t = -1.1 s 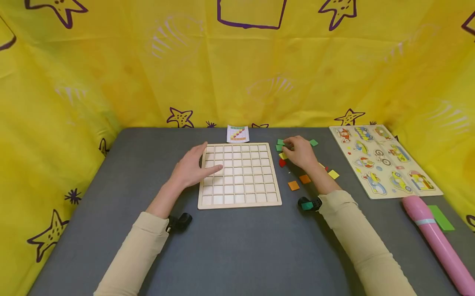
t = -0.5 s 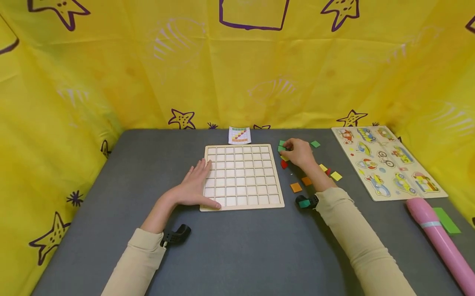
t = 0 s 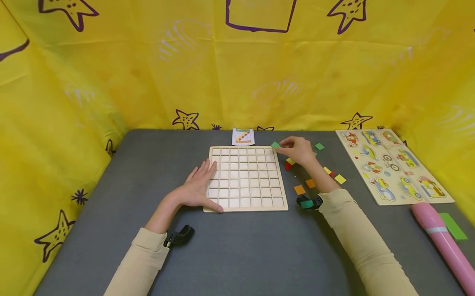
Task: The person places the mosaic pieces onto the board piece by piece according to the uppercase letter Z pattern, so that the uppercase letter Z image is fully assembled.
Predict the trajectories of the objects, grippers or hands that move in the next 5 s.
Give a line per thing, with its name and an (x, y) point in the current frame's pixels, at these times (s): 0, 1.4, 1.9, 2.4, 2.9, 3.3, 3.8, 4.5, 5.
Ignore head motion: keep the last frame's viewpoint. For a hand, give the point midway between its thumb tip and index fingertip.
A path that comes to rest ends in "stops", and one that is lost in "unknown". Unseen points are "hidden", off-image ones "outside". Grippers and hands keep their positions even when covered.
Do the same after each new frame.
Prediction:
green square tile: (275, 146) (226, 152) stops
green square tile: (286, 145) (286, 145) (286, 145) (285, 145) (257, 147) (238, 151) stops
right hand: (277, 148) (230, 149) (279, 142) (285, 144) (258, 150) (238, 154) (236, 147) (291, 148) (293, 150)

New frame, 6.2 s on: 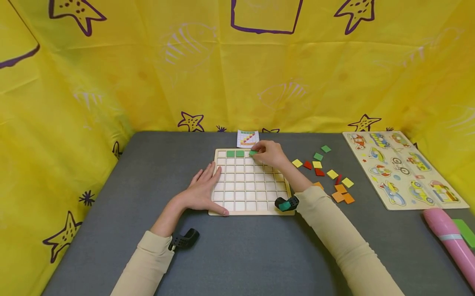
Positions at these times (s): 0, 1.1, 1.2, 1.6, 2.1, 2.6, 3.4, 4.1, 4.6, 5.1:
green square tile: (318, 156) (318, 156) (318, 156) (317, 155) (308, 154) (282, 150) (257, 154) stops
green square tile: (326, 149) (326, 149) (326, 149) (326, 149) (326, 149) (326, 149) (326, 149) (317, 149) (311, 149) (297, 149)
right hand: (250, 153) (283, 150) (289, 151) (312, 153) (305, 153) (280, 150) (258, 149) (306, 142) (311, 147) (296, 148)

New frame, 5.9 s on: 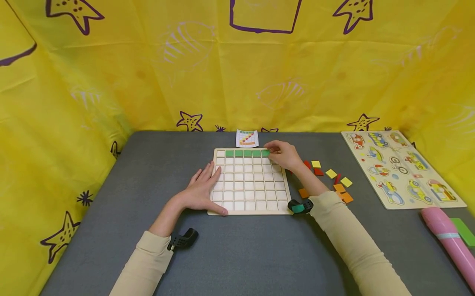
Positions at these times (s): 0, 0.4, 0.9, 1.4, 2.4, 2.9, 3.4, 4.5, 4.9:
red quarter-circle tile: (292, 169) (292, 169) (292, 169) (295, 168) (295, 169) (282, 164) (267, 159) stops
right hand: (265, 151) (276, 150) (291, 168) (296, 167) (295, 170) (282, 166) (265, 160) (293, 158) (299, 163)

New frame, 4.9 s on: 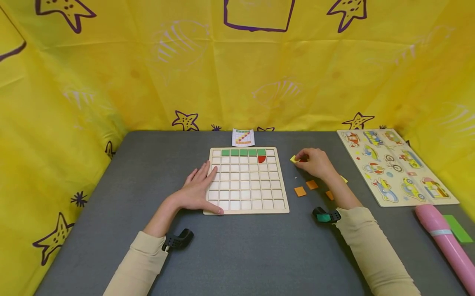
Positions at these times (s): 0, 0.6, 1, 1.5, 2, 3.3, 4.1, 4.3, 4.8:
yellow square tile: (294, 159) (281, 157) (256, 158) (252, 159) stops
red quarter-circle tile: (303, 162) (303, 162) (303, 162) (303, 162) hidden (279, 160) (254, 167) stops
right hand: (295, 162) (282, 159) (258, 161) (254, 158) (279, 159) (278, 162) (251, 168) stops

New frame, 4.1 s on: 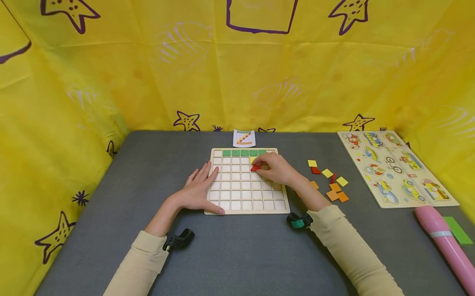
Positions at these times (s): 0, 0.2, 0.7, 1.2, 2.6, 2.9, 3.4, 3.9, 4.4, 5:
yellow square tile: (312, 163) (312, 163) (312, 163) (312, 163) (298, 164) (289, 163) (258, 165) (245, 168) stops
right hand: (252, 169) (252, 168) (253, 166) (256, 166) (297, 163) (287, 163) (257, 167) (244, 169) (252, 165) (303, 170)

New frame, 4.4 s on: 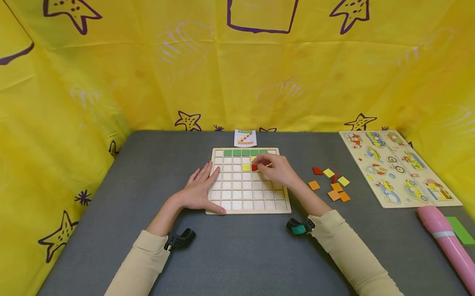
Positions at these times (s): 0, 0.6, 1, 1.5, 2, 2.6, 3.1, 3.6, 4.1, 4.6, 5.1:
red quarter-circle tile: (317, 171) (317, 171) (317, 171) (308, 171) (303, 171) (286, 169) (250, 174) (246, 176) stops
yellow square tile: (329, 173) (329, 173) (329, 173) (329, 173) (329, 173) (329, 173) (329, 173) (329, 173) (329, 173) (328, 172) (318, 173)
right hand: (254, 165) (304, 169) (312, 171) (310, 170) (304, 172) (283, 172) (248, 175) (246, 174) (276, 173) (318, 172) (318, 174)

